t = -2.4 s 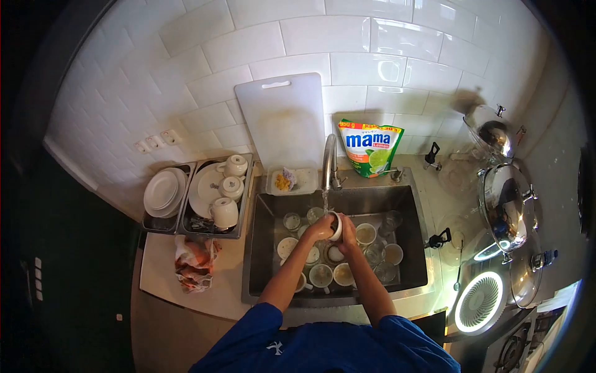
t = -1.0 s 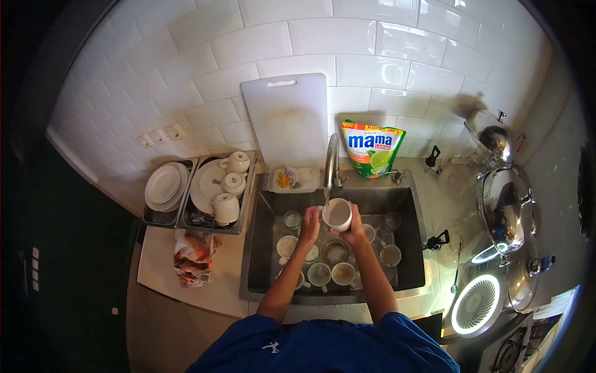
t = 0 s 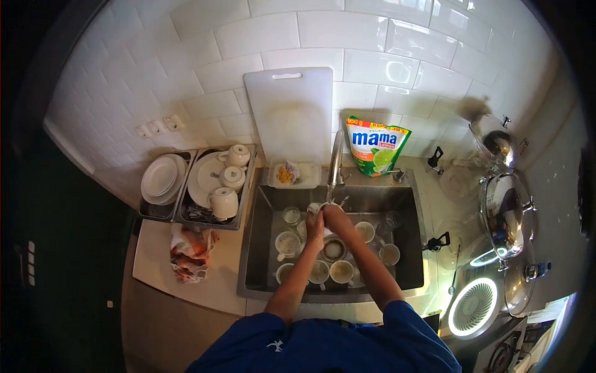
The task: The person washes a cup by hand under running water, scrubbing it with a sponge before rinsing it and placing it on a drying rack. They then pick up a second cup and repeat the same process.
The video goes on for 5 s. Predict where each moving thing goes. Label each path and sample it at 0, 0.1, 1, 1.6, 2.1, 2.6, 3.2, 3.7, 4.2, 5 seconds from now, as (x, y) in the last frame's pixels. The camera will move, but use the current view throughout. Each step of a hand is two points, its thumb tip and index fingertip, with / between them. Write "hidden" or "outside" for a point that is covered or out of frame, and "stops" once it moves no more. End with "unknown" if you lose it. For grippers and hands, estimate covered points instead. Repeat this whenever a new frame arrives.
white ceramic cup: (321, 217) (323, 220) (327, 224) (329, 224) (326, 224) (323, 221) (309, 223) (324, 224) (330, 221) (335, 222)
left hand: (320, 211)/(318, 206) (317, 214)/(316, 209) (318, 209)/(328, 208) (319, 213)/(330, 213) (317, 210)/(326, 212) (311, 210)/(318, 211) (296, 211)/(310, 209) (313, 211)/(327, 211) (314, 210)/(322, 212) (337, 225)/(338, 222)
right hand: (319, 217)/(321, 214) (317, 227)/(318, 223) (324, 222)/(326, 219) (325, 223)/(323, 221) (326, 215)/(328, 216) (323, 208)/(325, 212) (312, 216)/(312, 215) (330, 217)/(331, 218) (339, 206)/(328, 208) (349, 209)/(330, 211)

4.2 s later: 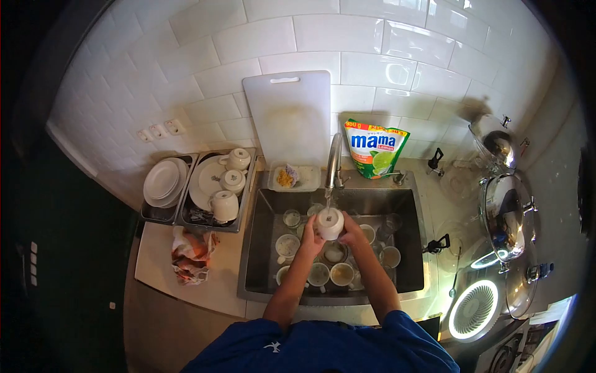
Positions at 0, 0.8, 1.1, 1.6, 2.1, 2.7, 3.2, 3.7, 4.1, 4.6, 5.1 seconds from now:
white ceramic cup: (330, 224) (334, 225) (333, 220) (335, 221) (332, 223) (337, 223) (333, 222) (341, 215) (330, 220) (334, 227) (334, 229)
left hand: (314, 213)/(321, 214) (336, 228)/(337, 225) (342, 216)/(339, 219) (336, 226)/(336, 221) (333, 224)/(328, 221) (313, 217)/(317, 217) (318, 219)/(319, 218) (325, 219)/(329, 221) (321, 218)/(322, 213) (317, 228)/(320, 227) (321, 220)/(326, 219)
right hand: (338, 209)/(328, 211) (348, 212)/(329, 214) (348, 207)/(329, 209) (351, 210)/(332, 211) (345, 211)/(327, 213) (355, 213)/(339, 215) (349, 210)/(337, 213) (359, 202)/(340, 203) (346, 208)/(328, 210) (331, 217)/(341, 215) (329, 221)/(339, 217)

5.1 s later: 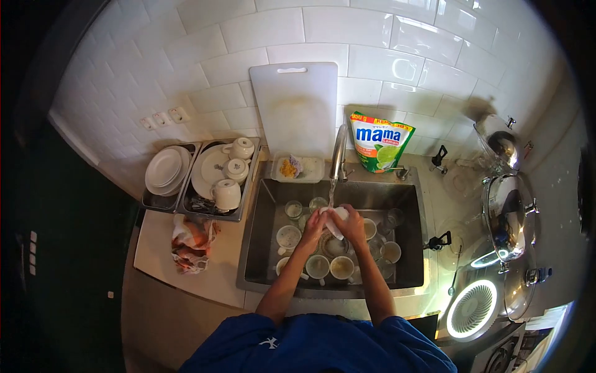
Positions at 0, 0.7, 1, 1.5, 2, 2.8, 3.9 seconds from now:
white ceramic cup: (336, 221) (342, 220) (343, 222) (351, 232) (306, 244) (203, 161) (215, 163)
left hand: (324, 212)/(329, 211) (324, 205)/(332, 208) (324, 209)/(326, 208) (307, 217)/(309, 217) (302, 240)/(307, 233) (198, 158)/(198, 156) (214, 160)/(205, 160)
right hand: (332, 213)/(342, 209) (339, 207)/(345, 207) (341, 210)/(348, 210) (344, 221)/(354, 219) (299, 254)/(302, 228) (340, 181)/(351, 174) (353, 175)/(346, 179)

